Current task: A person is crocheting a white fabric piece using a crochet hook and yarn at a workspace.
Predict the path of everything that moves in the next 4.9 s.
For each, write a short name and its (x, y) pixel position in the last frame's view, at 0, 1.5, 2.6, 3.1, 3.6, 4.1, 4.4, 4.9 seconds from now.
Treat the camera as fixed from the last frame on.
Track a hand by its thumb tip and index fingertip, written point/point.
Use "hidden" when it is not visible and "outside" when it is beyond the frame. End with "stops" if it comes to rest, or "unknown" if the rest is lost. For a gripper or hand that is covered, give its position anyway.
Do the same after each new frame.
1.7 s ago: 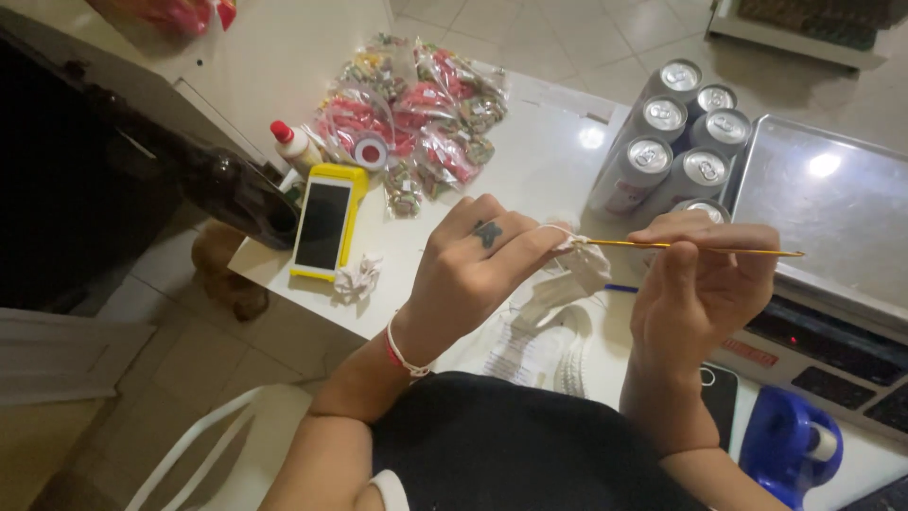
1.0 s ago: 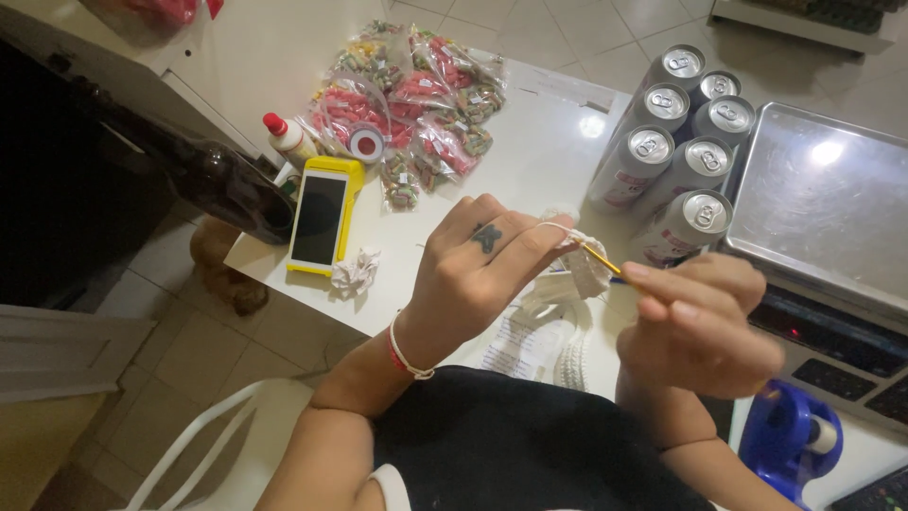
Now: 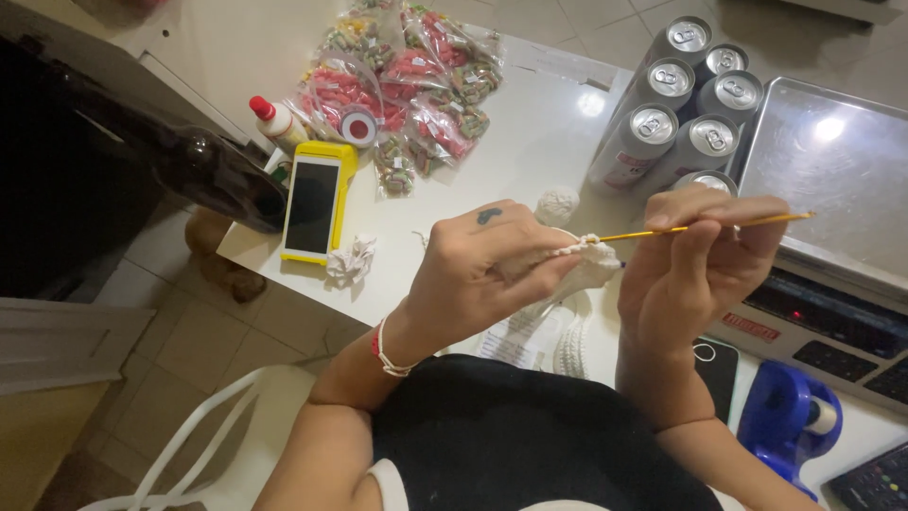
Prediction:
gold crochet hook: (695, 227) (694, 240) (701, 247) (732, 269) (649, 313) (626, 270) (701, 260) (668, 249)
white crocheted strip: (590, 264) (580, 298) (597, 280) (589, 274) (593, 267) (600, 272) (600, 271) (591, 279)
left hand: (576, 261)/(574, 243) (573, 295)/(574, 287) (573, 282)/(582, 261) (577, 259)/(573, 246) (581, 245)/(568, 244) (591, 266)/(595, 232) (589, 275)/(589, 250) (588, 262)/(587, 244)
right hand: (706, 222)/(713, 224) (702, 239)/(700, 235) (707, 243)/(711, 243) (715, 263)/(740, 259) (662, 343)/(704, 348) (636, 291)/(670, 298) (710, 260)/(722, 258) (685, 239)/(692, 244)

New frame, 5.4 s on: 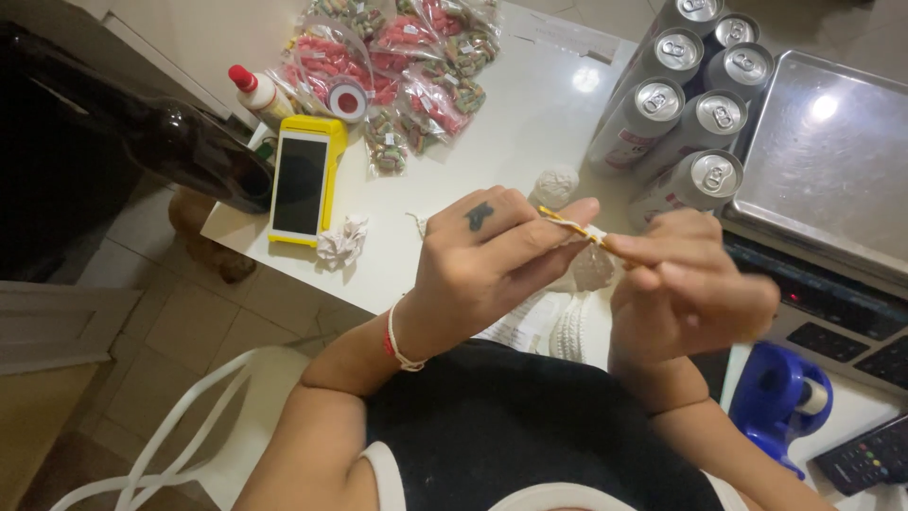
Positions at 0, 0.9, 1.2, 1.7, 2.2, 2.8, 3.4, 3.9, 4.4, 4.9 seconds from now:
gold crochet hook: (627, 258) (692, 222) (673, 212) (690, 214) (727, 247) (732, 272) (604, 287) (692, 235) (667, 221) (616, 258)
white crocheted strip: (592, 261) (563, 295) (563, 299) (588, 266) (587, 250) (586, 253) (588, 244) (593, 255) (593, 261) (592, 265)
left hand: (587, 227)/(585, 208) (571, 287)/(570, 285) (567, 291)/(568, 285) (575, 269)/(580, 245) (581, 235)/(570, 222) (577, 217)/(574, 214) (576, 230)/(557, 232) (591, 262)/(576, 248) (589, 253)/(587, 237) (589, 235)/(583, 225)
right hand: (645, 273)/(678, 277) (702, 223)/(703, 214) (686, 202)/(684, 199) (694, 206)/(703, 206) (711, 240)/(740, 238) (704, 267)/(751, 272) (604, 306)/(629, 321) (710, 233)/(718, 231) (685, 213)/(693, 220) (616, 275)/(630, 285)

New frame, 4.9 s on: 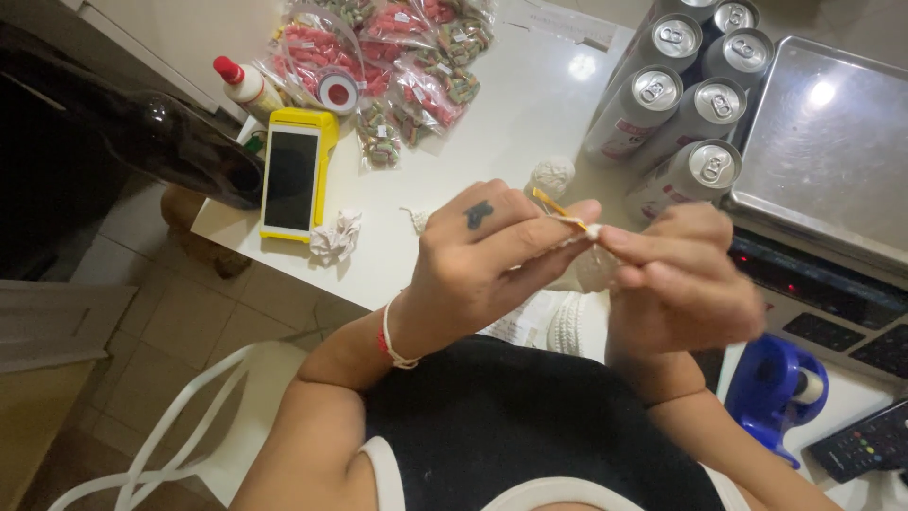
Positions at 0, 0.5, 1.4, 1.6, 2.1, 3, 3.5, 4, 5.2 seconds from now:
gold crochet hook: (617, 253) (698, 226) (703, 223) (719, 245) (751, 273) (625, 314) (681, 247) (701, 213) (722, 233)
white crocheted strip: (593, 260) (573, 292) (601, 258) (591, 268) (590, 259) (593, 244) (611, 255) (597, 278) (581, 291)
left hand: (590, 229)/(584, 219) (575, 293)/(567, 287) (591, 256)/(592, 232) (588, 241)/(582, 227) (577, 236)/(583, 224) (578, 234)/(567, 215) (596, 268)/(601, 222) (585, 266)/(590, 247) (581, 282)/(585, 270)
right hand: (617, 270)/(631, 280) (712, 218)/(709, 219) (718, 211)/(727, 218) (731, 237)/(750, 234) (748, 269)/(776, 268) (636, 339)/(659, 360) (705, 250)/(716, 248) (718, 196)/(723, 207) (733, 230)/(740, 224)

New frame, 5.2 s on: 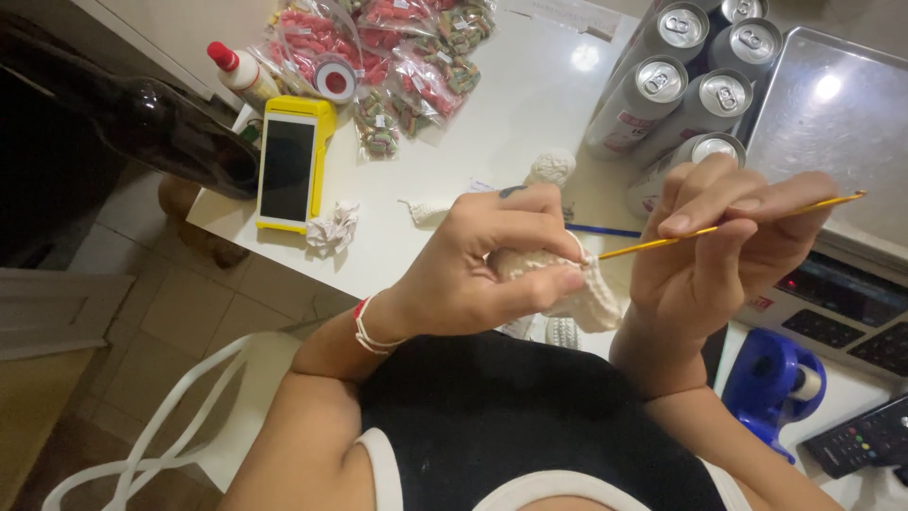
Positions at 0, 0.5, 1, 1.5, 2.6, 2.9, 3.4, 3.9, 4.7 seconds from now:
gold crochet hook: (726, 227) (663, 197) (650, 204) (645, 177) (606, 185) (638, 179) (756, 161) (812, 160) (801, 152)
white crocheted strip: (582, 287) (568, 285) (587, 253) (581, 220) (554, 231) (565, 224) (589, 197) (575, 185) (577, 210)
left hand: (582, 278)/(585, 265) (568, 264)/(573, 258) (580, 237)/(573, 233) (567, 208)/(566, 199) (518, 259)/(480, 247) (501, 246)/(499, 251) (437, 205)/(425, 222) (242, 194)/(243, 215) (257, 259)/(281, 261)
right hand: (738, 224)/(745, 218) (680, 179)/(680, 186) (654, 195)/(661, 201) (572, 220)/(586, 196) (556, 203)/(560, 209) (604, 192)/(605, 190) (710, 165)/(709, 165) (767, 162)/(762, 166) (733, 161)/(732, 165)

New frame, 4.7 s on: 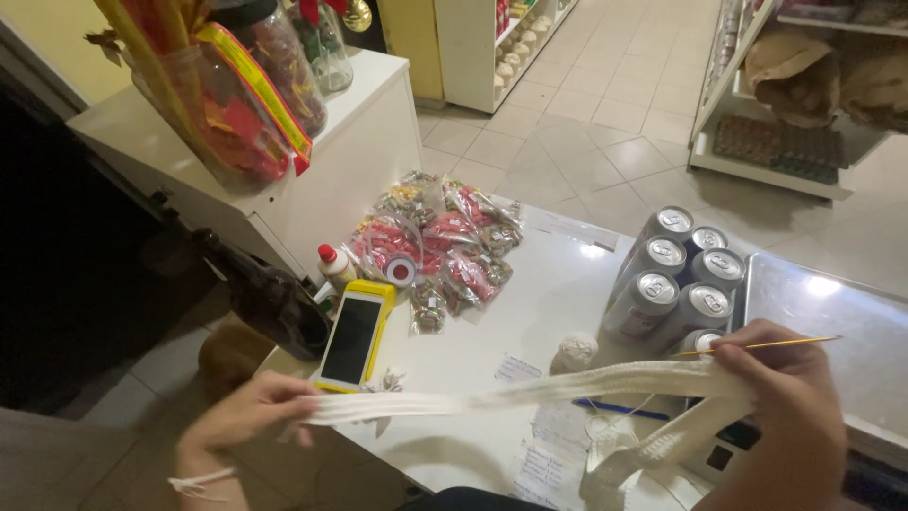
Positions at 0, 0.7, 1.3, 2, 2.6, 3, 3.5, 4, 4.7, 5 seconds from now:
gold crochet hook: (766, 345) (657, 346) (621, 370) (636, 372) (643, 379) (650, 393) (694, 413) (691, 397) (686, 400) (696, 394)
white crocheted strip: (596, 382) (609, 383) (586, 425) (600, 417) (601, 423) (615, 429) (645, 437) (640, 425) (646, 431) (652, 428)
left hand: (320, 410)/(336, 414) (604, 423)/(583, 375) (578, 449)/(569, 459) (585, 444)/(581, 425) (591, 432)/(590, 444) (582, 431)/(587, 441) (615, 424)/(631, 418) (619, 410)/(615, 410) (627, 432)/(630, 436) (628, 416)/(632, 417)
right hand: (716, 349)/(718, 352) (603, 362)/(604, 361) (571, 391)/(576, 381) (588, 388)/(586, 378) (581, 397)/(584, 380) (615, 391)/(601, 386) (669, 403)/(641, 392) (660, 388)/(657, 376) (656, 397)/(672, 394) (671, 388)/(678, 383)

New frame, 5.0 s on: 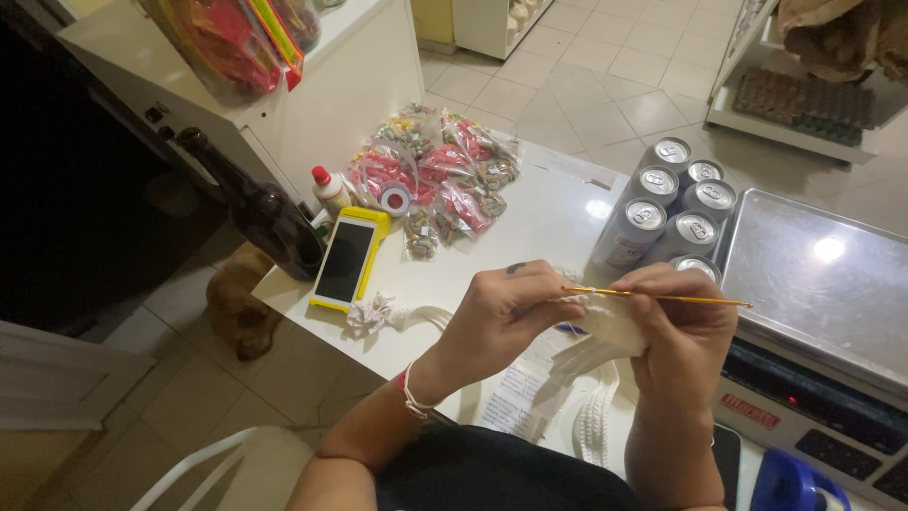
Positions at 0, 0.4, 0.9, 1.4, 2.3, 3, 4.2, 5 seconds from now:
gold crochet hook: (657, 297) (655, 291) (656, 287) (665, 294) (717, 305) (638, 356) (657, 304) (676, 314)
white crocheted strip: (609, 322) (609, 316) (587, 307) (599, 323) (603, 325) (603, 312) (598, 337) (605, 347)
left hand: (584, 304)/(588, 307) (582, 297)/(590, 301) (576, 298)/(585, 289) (579, 309)/(598, 288) (580, 291)/(598, 285) (584, 287)/(577, 282) (586, 309)/(588, 296) (587, 339)/(596, 315)
right hand: (634, 291)/(641, 287) (642, 284)/(648, 282) (647, 282)/(654, 283) (662, 299)/(683, 290) (684, 292)/(724, 300) (629, 360)/(665, 392) (651, 305)/(670, 302) (664, 310)/(690, 313)

